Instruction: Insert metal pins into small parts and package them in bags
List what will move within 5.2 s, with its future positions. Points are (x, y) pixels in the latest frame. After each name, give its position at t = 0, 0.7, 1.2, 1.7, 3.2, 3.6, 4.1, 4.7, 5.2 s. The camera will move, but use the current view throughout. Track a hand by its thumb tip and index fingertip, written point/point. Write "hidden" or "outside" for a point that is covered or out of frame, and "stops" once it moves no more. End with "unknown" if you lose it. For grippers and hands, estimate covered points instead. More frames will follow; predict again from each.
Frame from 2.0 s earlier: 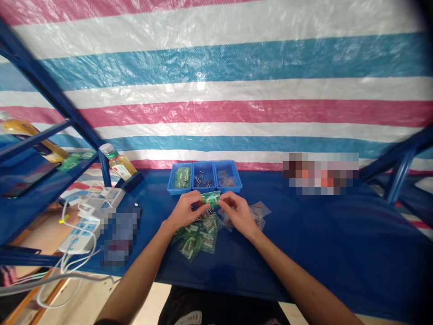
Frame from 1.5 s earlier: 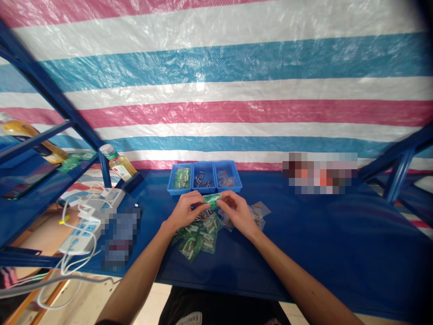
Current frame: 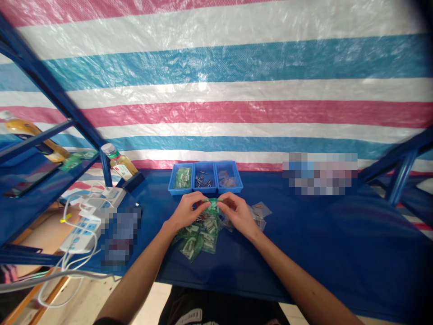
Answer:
small green plastic bag of parts: (212, 206) (214, 208) (212, 204) (211, 200) (211, 206) (186, 178) (178, 174) (182, 175) (182, 176)
left hand: (210, 204)/(208, 207) (214, 210)/(211, 208) (214, 208)/(210, 208) (213, 207)/(207, 210) (214, 208)/(212, 206) (186, 183)/(179, 174) (179, 181)/(180, 177) (180, 179)/(181, 174) (185, 180)/(185, 171)
right hand: (218, 203)/(218, 204) (219, 203)/(220, 207) (214, 207)/(216, 209) (213, 209)/(214, 207) (213, 209)/(218, 213) (216, 205)/(218, 201) (220, 203)/(216, 203) (218, 206)/(214, 209) (219, 204)/(214, 207)

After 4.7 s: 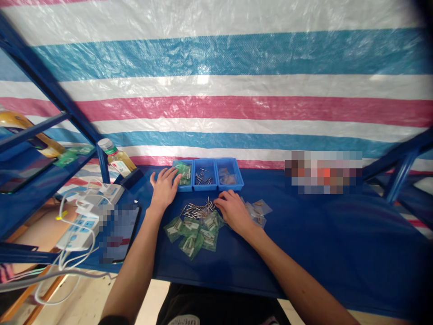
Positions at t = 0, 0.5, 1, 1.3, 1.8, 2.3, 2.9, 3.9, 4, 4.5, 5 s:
left hand: (180, 176)/(181, 171) (185, 177)/(185, 168) (203, 196)/(207, 187) (211, 204)/(214, 203) (214, 206)/(216, 205) (213, 206)/(216, 205) (213, 203)/(215, 202) (213, 205)/(214, 207) (213, 205)/(214, 207) (213, 204)/(214, 204) (211, 202)/(211, 203)
right hand: (219, 204)/(214, 206) (220, 201)/(215, 204) (218, 201)/(215, 202) (217, 205)/(213, 205) (218, 205)/(214, 203) (219, 203)/(211, 200) (218, 203)/(215, 205) (218, 202)/(216, 206) (219, 202)/(217, 206) (221, 199)/(224, 208) (222, 201)/(218, 203)

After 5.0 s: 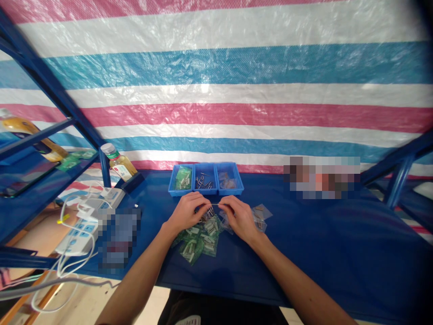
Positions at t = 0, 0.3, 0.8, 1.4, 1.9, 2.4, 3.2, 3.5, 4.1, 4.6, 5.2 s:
small metal pin: (214, 205) (215, 207) (215, 208) (220, 202) (218, 204) (202, 191) hidden hidden hidden hidden hidden
left hand: (211, 206)/(211, 208) (213, 209)/(213, 210) (214, 211)/(216, 212) (209, 203)/(210, 205) (213, 207)/(214, 207) (204, 194)/(204, 187) (208, 200)/(211, 195) (209, 202)/(213, 198) (214, 210)/(216, 208) (213, 209)/(213, 208) (213, 209)/(214, 211)
right hand: (222, 205)/(219, 208) (222, 207)/(217, 208) (220, 208)/(214, 210) (226, 199)/(229, 211) (226, 200)/(225, 210) (216, 209)/(211, 205) (217, 208)/(216, 208) (218, 208)/(217, 208) (219, 206)/(218, 209) (218, 208)/(212, 209) (217, 207)/(214, 209)

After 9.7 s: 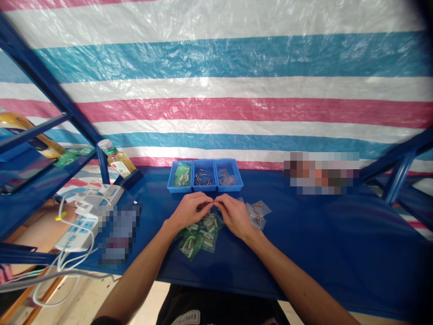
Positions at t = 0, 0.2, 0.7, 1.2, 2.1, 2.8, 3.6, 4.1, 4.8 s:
left hand: (212, 205)/(214, 205) (212, 204)/(213, 206) (211, 204)/(212, 205) (210, 202)/(211, 203) (205, 199)/(205, 200) (206, 200)/(209, 197) (210, 204)/(211, 203) stops

